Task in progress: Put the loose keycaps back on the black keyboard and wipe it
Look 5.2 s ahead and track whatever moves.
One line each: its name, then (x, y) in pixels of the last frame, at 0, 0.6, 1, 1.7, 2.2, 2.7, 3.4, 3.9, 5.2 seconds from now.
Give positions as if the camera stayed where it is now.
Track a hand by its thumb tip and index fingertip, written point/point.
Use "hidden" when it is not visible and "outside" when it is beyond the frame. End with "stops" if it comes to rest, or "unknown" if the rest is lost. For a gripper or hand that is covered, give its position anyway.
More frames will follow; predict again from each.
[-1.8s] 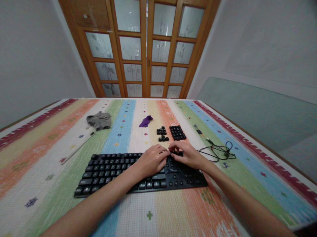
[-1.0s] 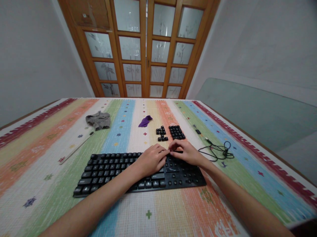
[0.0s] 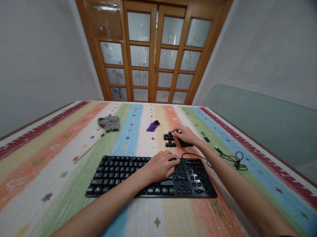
black keycap: (170, 132) (169, 133) (177, 139) (182, 159) (183, 159) hidden hidden hidden hidden
black keycap: (165, 136) (165, 136) (165, 136) (165, 136) (165, 136) (165, 136) (165, 136) (166, 135) (176, 156)
left hand: (176, 167)/(180, 164) (177, 169)/(181, 162) (176, 168)/(181, 160) (176, 169)/(183, 161) (177, 170)/(183, 162) (176, 170)/(184, 163) (178, 170)/(184, 162) (179, 170)/(185, 165) (167, 157)/(173, 155)
right hand: (175, 133)/(171, 134) (171, 132)/(169, 133) (178, 140)/(176, 139) (184, 161)/(182, 161) (183, 161)/(183, 159) (187, 161)/(183, 164) (183, 154)/(181, 155) (169, 133)/(167, 134) (178, 156)/(176, 154)

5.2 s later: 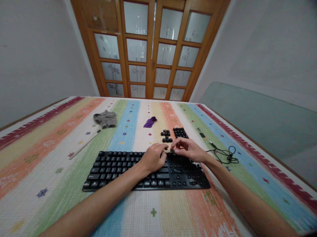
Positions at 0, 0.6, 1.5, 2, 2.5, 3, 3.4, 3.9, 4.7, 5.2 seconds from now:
black keycap: (172, 150) (174, 155) (170, 157) (171, 156) hidden hidden hidden hidden hidden hidden
black keycap: (165, 131) (165, 131) (165, 131) (165, 131) (165, 131) (165, 131) (164, 129) (175, 152) (174, 156) hidden
left hand: (164, 152)/(169, 150) (163, 151)/(170, 150) (166, 155)/(171, 152) (170, 159)/(172, 154) (169, 160)/(171, 158) (171, 162)/(173, 162) (172, 161)/(174, 161) (168, 157)/(174, 157) (170, 162)/(175, 164) (171, 161)/(176, 161)
right hand: (174, 151)/(172, 148) (175, 159)/(174, 155) (172, 160)/(171, 160) (174, 159)/(171, 159) (174, 157)/(171, 158) (166, 129)/(164, 131) (164, 129)/(164, 128) (176, 152)/(176, 150) (177, 160)/(174, 162) (173, 132)/(169, 133)

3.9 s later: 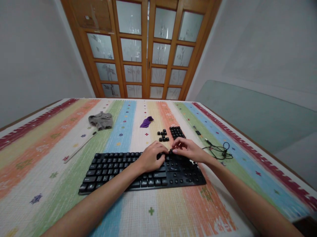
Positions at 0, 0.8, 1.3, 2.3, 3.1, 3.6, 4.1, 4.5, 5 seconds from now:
black keycap: (164, 130) (164, 130) (165, 130) (176, 152) (177, 155) hidden hidden hidden hidden
black keycap: (159, 133) (159, 133) (159, 133) (159, 133) (159, 133) (159, 133) (159, 133) (165, 154) (170, 164)
left hand: (165, 156)/(171, 156) (166, 161)/(171, 162) (167, 159)/(172, 160) (167, 160)/(176, 157) (169, 164)/(176, 160) (163, 143)/(167, 141) (158, 135)/(159, 134) (165, 157)/(166, 155) (169, 168)/(170, 166)
right hand: (172, 151)/(173, 149) (174, 159)/(170, 161) (170, 132)/(165, 132) (179, 153)/(176, 152) (178, 161)/(175, 164) (178, 160)/(176, 164) (182, 156)/(178, 158) (180, 159)/(177, 160) (177, 162)/(173, 165)

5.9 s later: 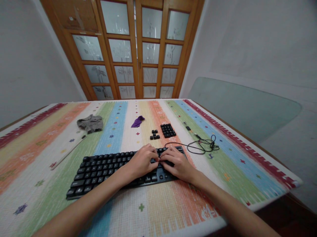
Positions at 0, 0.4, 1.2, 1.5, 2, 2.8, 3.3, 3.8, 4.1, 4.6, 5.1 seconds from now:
black keycap: (153, 132) (153, 132) (153, 132) (153, 132) (153, 132) (154, 138) (164, 159) (163, 159) hidden hidden hidden
left hand: (157, 162)/(159, 165) (158, 162)/(160, 163) (159, 162)/(159, 165) (160, 164)/(157, 168) (150, 131)/(153, 130) (154, 141)/(156, 140) (163, 163)/(165, 163) (162, 161)/(165, 161) (166, 163)/(164, 164) (165, 164)/(163, 164) (151, 137)/(153, 134)
right hand: (162, 161)/(160, 164) (162, 161)/(160, 163) (162, 162)/(159, 164) (161, 162)/(159, 165) (169, 154)/(166, 157) (172, 151)/(168, 153) (169, 157)/(166, 158) (166, 160)/(163, 161) (166, 161)/(164, 163) (165, 151)/(164, 154) (158, 130)/(157, 131)

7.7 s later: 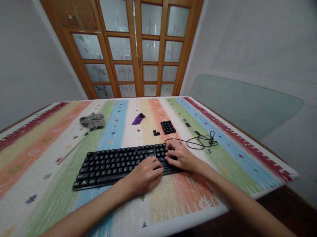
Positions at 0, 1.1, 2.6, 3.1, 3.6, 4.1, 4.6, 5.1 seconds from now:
bunch of three black keycaps: (156, 133) (156, 133) (165, 165) stops
left hand: (162, 173)/(162, 176) (165, 173)/(162, 173) (163, 162)/(168, 162) (165, 166)/(166, 165) (164, 165)/(167, 165) (165, 166)/(167, 168) (164, 168)/(162, 171) (160, 164)/(167, 166)
right hand: (165, 157)/(169, 160) (155, 136)/(152, 134) (167, 172)/(162, 172) (169, 172)/(164, 170) (168, 173)/(165, 172) (170, 171)/(167, 172) (168, 171)/(167, 175) (169, 176)/(167, 174)

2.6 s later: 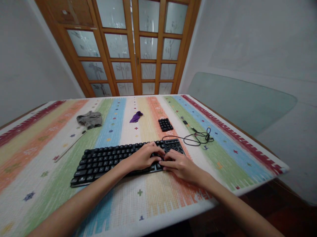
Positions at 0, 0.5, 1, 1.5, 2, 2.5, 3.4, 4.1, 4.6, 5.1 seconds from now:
bunch of three black keycaps: (162, 161) (163, 162) (163, 163) (164, 162) (163, 161) (164, 162) (168, 161) (170, 162) (169, 164) (167, 164)
left hand: (160, 158)/(165, 158) (162, 162)/(163, 162) (161, 161)/(164, 162) (162, 162)/(164, 164) (161, 164)/(159, 167) (157, 160)/(164, 163) (163, 169)/(170, 168) (163, 172)/(169, 169) (164, 169)/(171, 167) (162, 167)/(170, 162)
right hand: (164, 167)/(159, 168) (166, 168)/(161, 166) (165, 169)/(162, 168) (166, 167)/(164, 168) (165, 167)/(164, 170) (166, 171)/(164, 170) (168, 166)/(167, 163) (168, 164)/(169, 165) (170, 165)/(168, 163) (170, 164)/(169, 162)

